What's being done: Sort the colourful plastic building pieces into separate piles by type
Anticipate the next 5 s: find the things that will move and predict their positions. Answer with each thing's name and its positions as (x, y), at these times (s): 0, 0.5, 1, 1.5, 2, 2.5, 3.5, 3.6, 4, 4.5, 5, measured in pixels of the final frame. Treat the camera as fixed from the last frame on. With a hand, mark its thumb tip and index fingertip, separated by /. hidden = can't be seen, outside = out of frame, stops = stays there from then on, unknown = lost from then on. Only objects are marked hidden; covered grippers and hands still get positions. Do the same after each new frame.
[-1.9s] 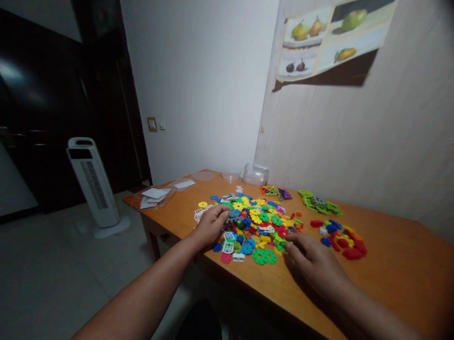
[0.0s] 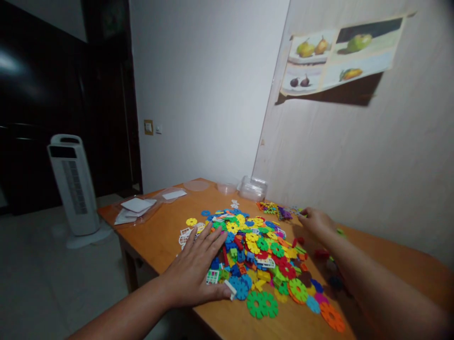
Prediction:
small grey gear piece: (296, 211) (282, 206) hidden hidden hidden hidden hidden hidden hidden hidden hidden
left hand: (227, 299)/(227, 236) (223, 305)/(227, 237) (223, 305)/(227, 238) (224, 301)/(227, 237) (228, 281)/(226, 236) (233, 294)/(227, 236) (226, 270)/(227, 241) (226, 269)/(227, 241) (224, 268)/(227, 241) (228, 276)/(226, 240) (229, 280)/(225, 238)
right hand: (299, 215)/(300, 216) (284, 208)/(285, 211) (275, 206)/(277, 209) (273, 207)/(277, 210) (274, 210)/(273, 211) (242, 272)/(238, 246) unknown

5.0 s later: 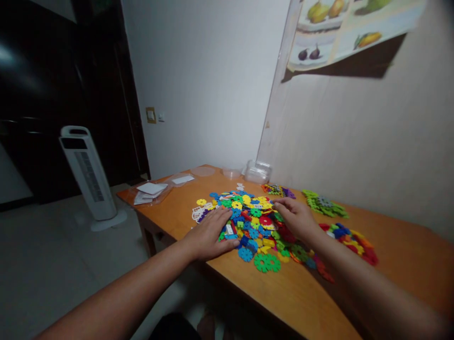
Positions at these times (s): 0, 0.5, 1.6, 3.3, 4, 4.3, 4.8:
bunch of colourful building bricks: (351, 242) (351, 242) (351, 242) (350, 246) (353, 266) (346, 277) (329, 274)
left hand: (238, 246)/(233, 214) (237, 244)/(233, 213) (245, 247)/(238, 209) (356, 277)/(333, 221) (384, 306)/(353, 244) (368, 310)/(349, 251) (338, 294)/(331, 242)
right hand: (275, 206)/(271, 206) (357, 232)/(350, 231) (264, 257)/(271, 221) unknown

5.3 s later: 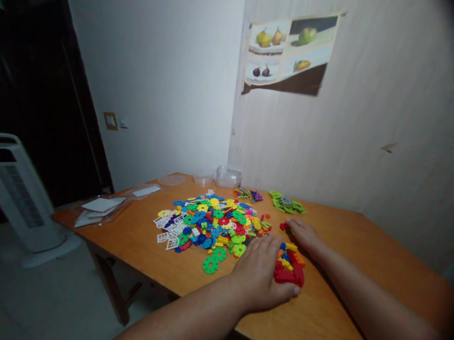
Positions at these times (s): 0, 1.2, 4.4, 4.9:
left hand: (302, 296)/(284, 243) (286, 282)/(279, 272) unknown

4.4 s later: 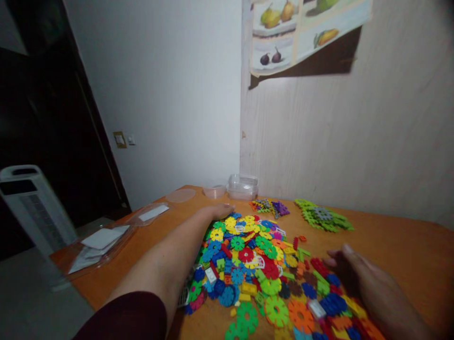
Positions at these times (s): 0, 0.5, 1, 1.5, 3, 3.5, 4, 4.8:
red building brick: (320, 267) (320, 267) (320, 267) (321, 268) (215, 204) (215, 208) stops
right hand: (341, 248)/(329, 257) (337, 245)/(326, 254) (337, 244)/(325, 254) (341, 242)/(328, 250) (341, 250)/(329, 254) (343, 250)/(331, 252) (346, 244)/(334, 249) (341, 245)/(329, 251)

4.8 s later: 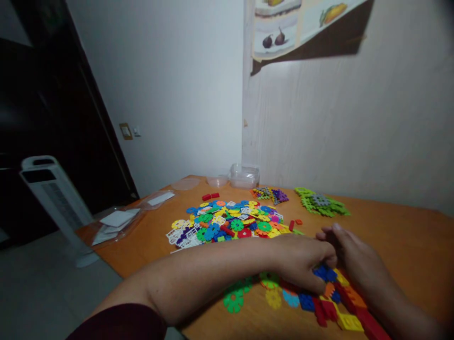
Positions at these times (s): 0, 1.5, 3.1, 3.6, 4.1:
blue building brick: (324, 274) (242, 189) (222, 192) stops
left hand: (325, 292)/(332, 274) (244, 197)/(245, 193) (221, 196)/(216, 193) (228, 190)/(223, 190) (228, 188)/(221, 184)

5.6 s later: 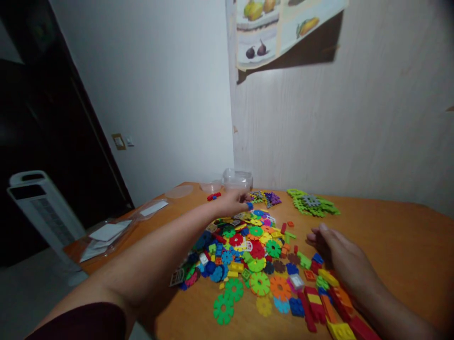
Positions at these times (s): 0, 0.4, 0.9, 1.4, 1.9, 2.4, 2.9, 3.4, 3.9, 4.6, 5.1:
blue building brick: (250, 205) (240, 203) (229, 201) (219, 199) stops
long red building brick: (362, 329) (362, 329) (362, 329) (362, 329) outside (278, 234) (242, 193) (225, 197) stops
left hand: (247, 209)/(249, 206) (221, 203)/(220, 201) (225, 198)/(226, 195) (311, 272)/(315, 263) outside/(365, 333) unknown

